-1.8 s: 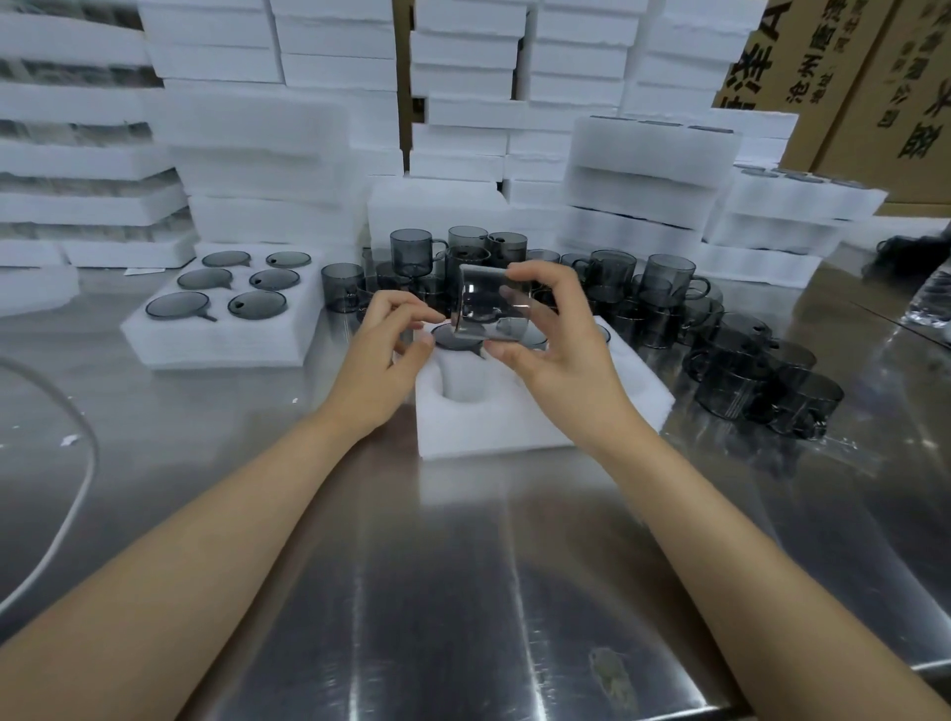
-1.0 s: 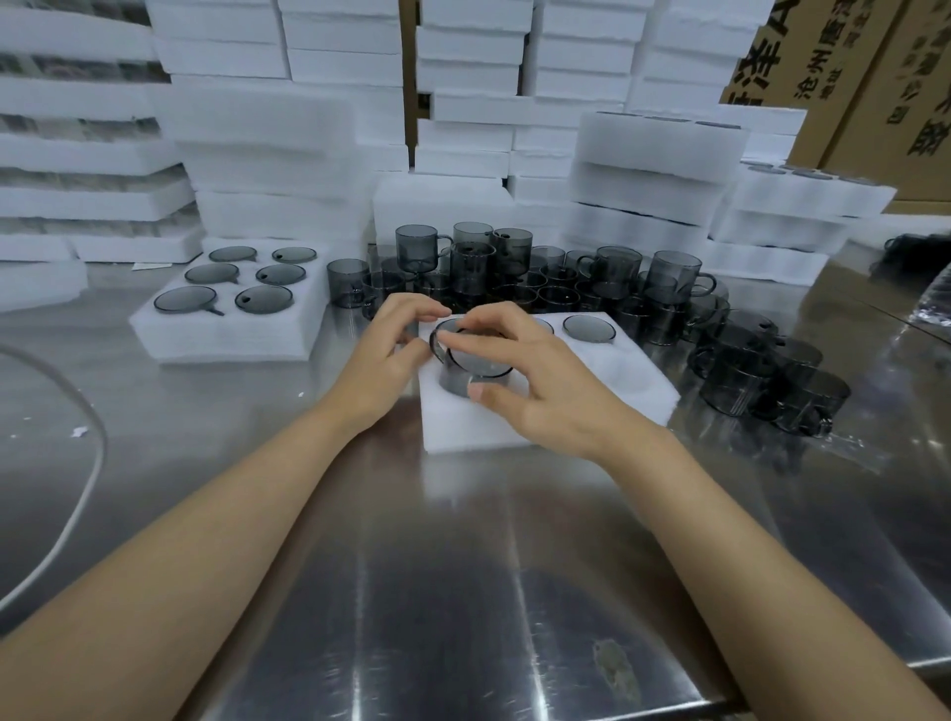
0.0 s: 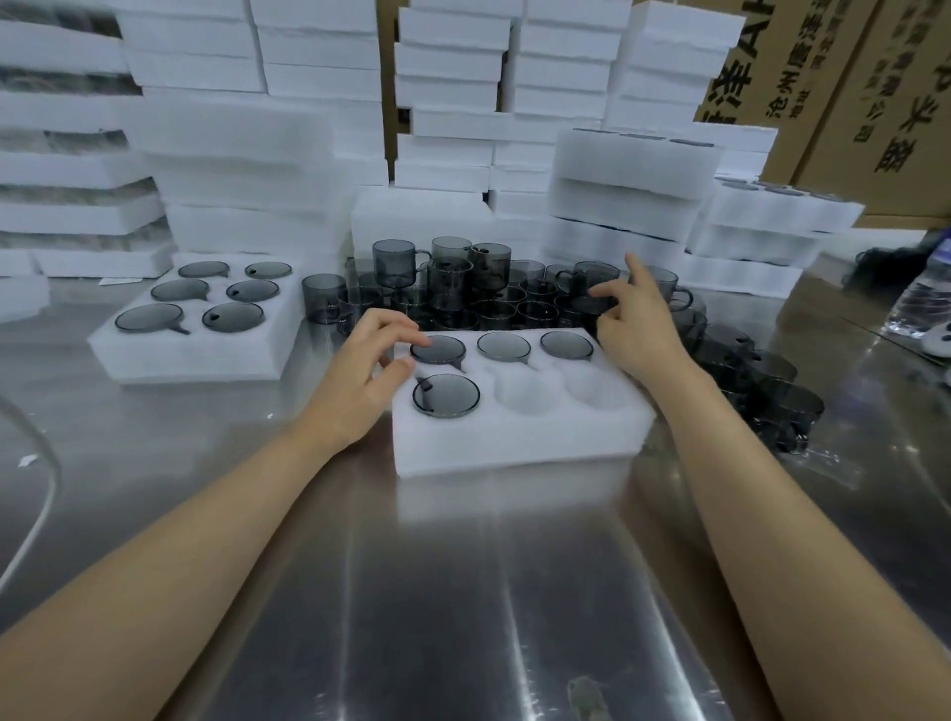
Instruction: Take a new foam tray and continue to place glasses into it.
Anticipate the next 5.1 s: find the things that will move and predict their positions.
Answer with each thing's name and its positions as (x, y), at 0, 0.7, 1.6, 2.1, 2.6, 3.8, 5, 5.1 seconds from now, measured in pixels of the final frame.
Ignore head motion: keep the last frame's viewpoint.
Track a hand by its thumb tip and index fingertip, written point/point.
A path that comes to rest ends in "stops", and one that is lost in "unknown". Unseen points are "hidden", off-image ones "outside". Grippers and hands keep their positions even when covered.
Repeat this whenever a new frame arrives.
smoky glass mug: (594, 285) (555, 263) (561, 271) (555, 272) (604, 267) (505, 392) stops
left hand: (410, 358)/(432, 345) (410, 356)/(428, 348) (409, 359)/(414, 322) (403, 355)/(406, 323) (403, 351)/(411, 325) (374, 331)/(385, 318) (343, 326)/(336, 319) (337, 314)/(330, 312)
right hand: (613, 314)/(594, 292) (577, 268)/(594, 242) (559, 299)/(594, 250) (545, 319)/(570, 245) (608, 268)/(544, 269) (458, 385)/(471, 337) (465, 372)/(468, 357) (481, 353)/(474, 344)

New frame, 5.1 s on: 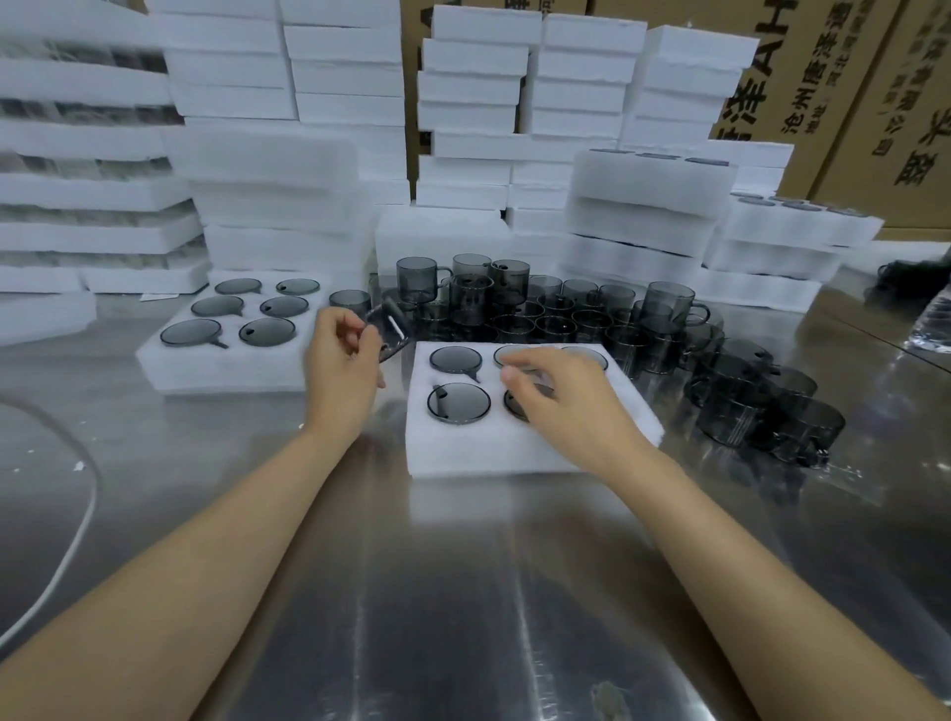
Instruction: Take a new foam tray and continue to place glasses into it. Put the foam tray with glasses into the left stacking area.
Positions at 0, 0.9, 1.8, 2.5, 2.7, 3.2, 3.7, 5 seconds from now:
white foam tray: (528, 404) (528, 404) (528, 404) (528, 404) (519, 406) (499, 372) (237, 246) (227, 289)
smoky glass mug: (459, 403) (459, 403) (459, 403) (459, 403) (459, 403) (424, 386) (239, 270) (265, 279)
smoky glass mug: (530, 401) (530, 401) (530, 401) (530, 401) (530, 401) (507, 371) (282, 215) (279, 257)
smoky glass mug: (385, 330) (519, 328) (584, 380) (585, 401) (586, 401) (576, 354) (314, 171) (289, 241)
left hand: (365, 330)/(360, 328) (434, 343)/(412, 307) (411, 363)/(412, 323) (417, 361)/(420, 327) (432, 374)/(427, 321) (394, 351)/(414, 346) (151, 283)/(131, 300) (242, 285)/(123, 301)
right hand: (503, 367)/(496, 358) (510, 362)/(530, 351) (570, 378)/(554, 325) (547, 466)/(550, 361) (553, 470)/(547, 363) (561, 419)/(556, 332) (574, 372)/(552, 339) (508, 421)/(483, 421)

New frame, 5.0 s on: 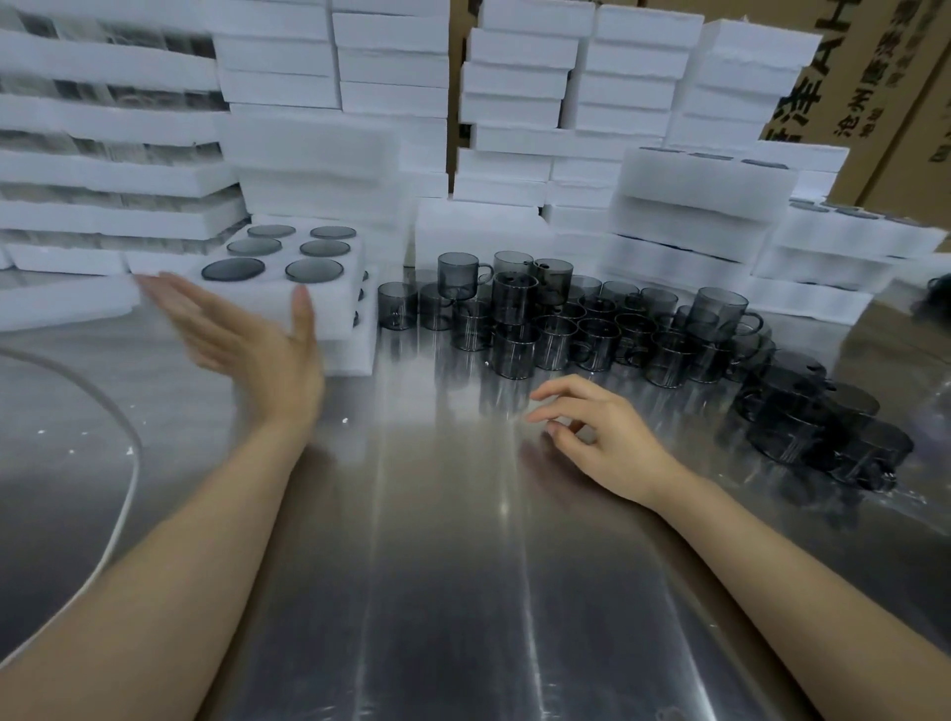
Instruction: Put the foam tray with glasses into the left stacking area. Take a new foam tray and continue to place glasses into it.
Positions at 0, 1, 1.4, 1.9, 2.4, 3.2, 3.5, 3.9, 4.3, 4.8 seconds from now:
white foam tray: (483, 224) (475, 219) (465, 110) (561, 409) (560, 416) stops
smoky glass mug: (716, 315) (716, 315) (716, 315) (716, 315) (716, 315) (721, 310) (708, 304) (659, 262) (548, 308) (534, 331)
left hand: (296, 275)/(179, 287) (450, 360)/(454, 357) (446, 356)/(452, 355) (383, 329)/(408, 320) (474, 354)/(472, 337) (471, 356)/(474, 341) (470, 356)/(473, 342) (467, 355)/(472, 346) (458, 347)/(474, 344) (453, 347)/(468, 346)
right hand: (554, 425)/(528, 423) (452, 214)/(483, 243) (463, 179)/(461, 180) (560, 433)/(528, 404) (717, 354)/(701, 318) (684, 327)/(697, 288) (693, 326)/(707, 295) (647, 265)/(653, 292) (542, 336)/(557, 325) (526, 329)/(549, 298)

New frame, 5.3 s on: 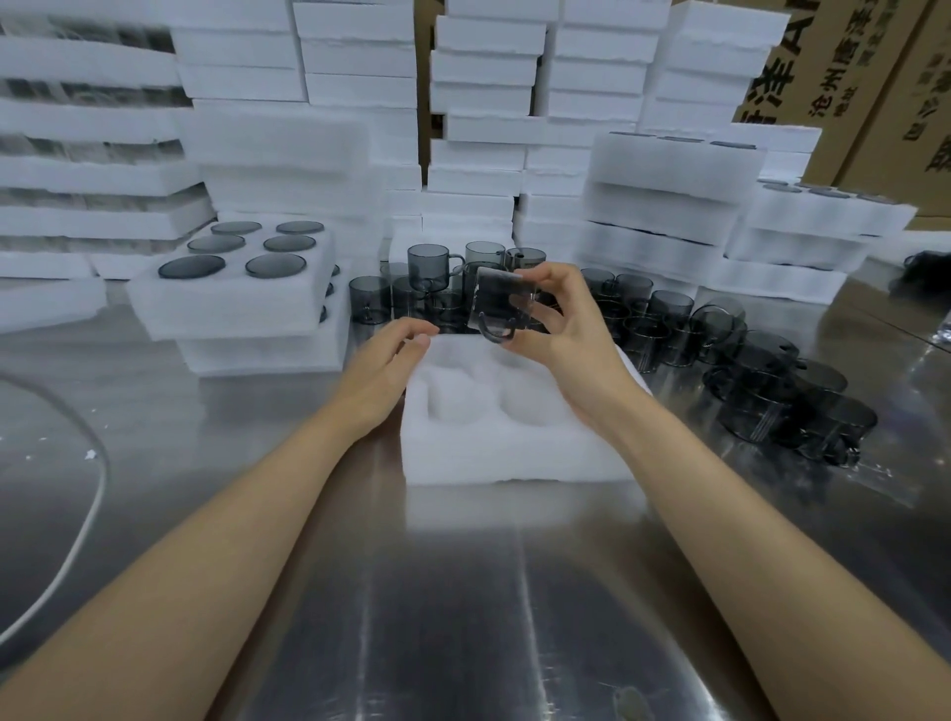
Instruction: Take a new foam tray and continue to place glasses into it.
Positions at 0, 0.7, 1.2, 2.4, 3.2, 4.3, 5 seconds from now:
smoky glass mug: (501, 302) (455, 317) (452, 332) (452, 351) stops
smoky glass mug: hidden hidden hidden (646, 339) (568, 288) (524, 333) (518, 352)
right hand: (496, 335)/(520, 282) (442, 333)/(449, 276) (434, 346)/(439, 297) (634, 332)/(620, 351) (588, 279)/(572, 300) (521, 349)/(516, 322) (499, 369)/(492, 343)

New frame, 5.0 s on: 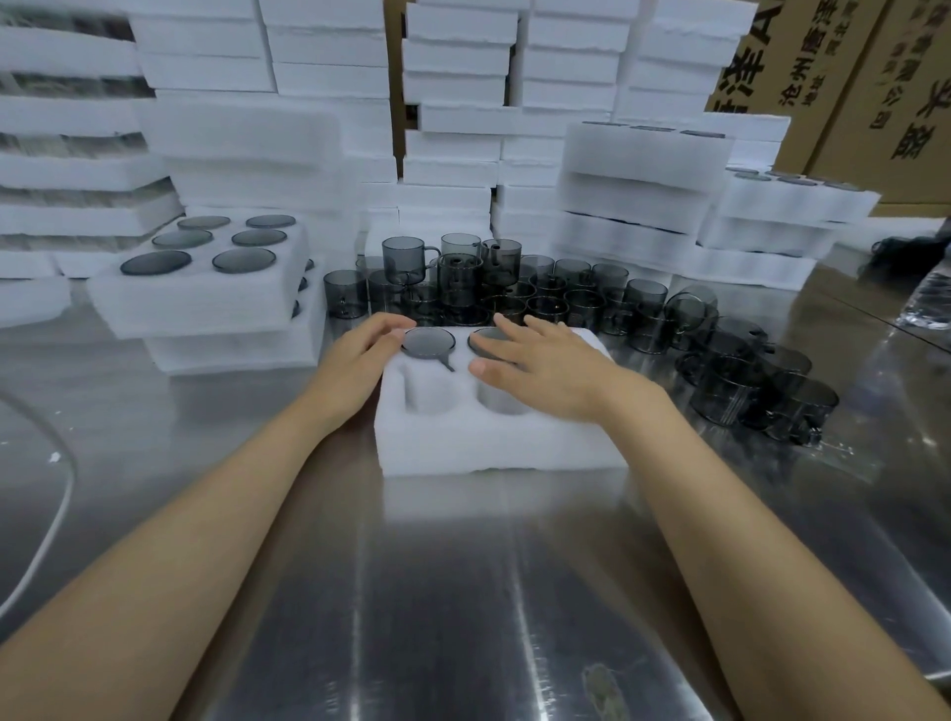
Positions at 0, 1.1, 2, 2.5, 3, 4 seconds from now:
smoky glass mug: hidden (622, 339) (636, 334) (613, 268) (587, 313) (558, 344)
right hand: (474, 361)/(468, 334) (630, 345)/(602, 333) (619, 342)/(633, 338) (610, 299)/(617, 282) (578, 293)/(587, 271) (530, 352)/(530, 317)

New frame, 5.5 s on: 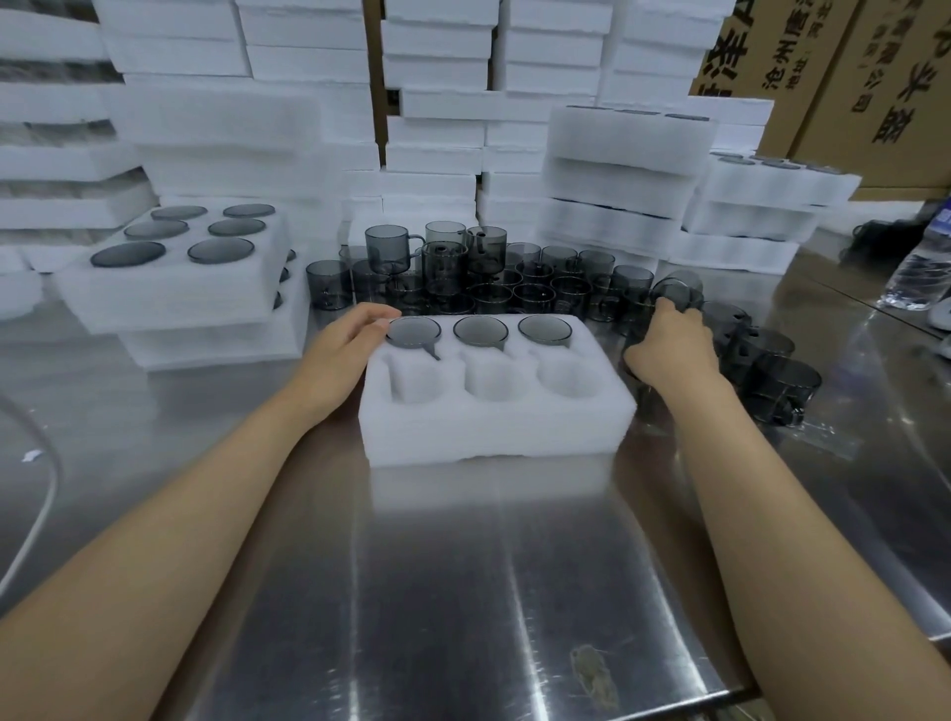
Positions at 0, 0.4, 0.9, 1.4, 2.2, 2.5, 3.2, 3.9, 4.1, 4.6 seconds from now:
smoky glass mug: (672, 339) (551, 259) (511, 296) (456, 292) (419, 363) (410, 373) (409, 381) stops
smoky glass mug: (782, 391) (782, 391) (782, 391) (782, 391) (782, 391) (782, 391) (782, 391) (715, 383) (682, 379) hidden
left hand: (385, 316)/(405, 314) (385, 317)/(403, 315) (386, 317)/(405, 316) (386, 317)/(407, 318) (377, 333)/(407, 313) (383, 326)/(409, 312) (382, 337)/(413, 311) stops
right hand: (634, 349)/(661, 314) (545, 267)/(576, 224) (530, 252)/(516, 252) (459, 306)/(465, 239) (387, 387)/(391, 314) (382, 381)/(376, 321) (421, 341)/(432, 328) (697, 372)/(703, 354) (669, 366)/(667, 352) (620, 348)/(623, 299)

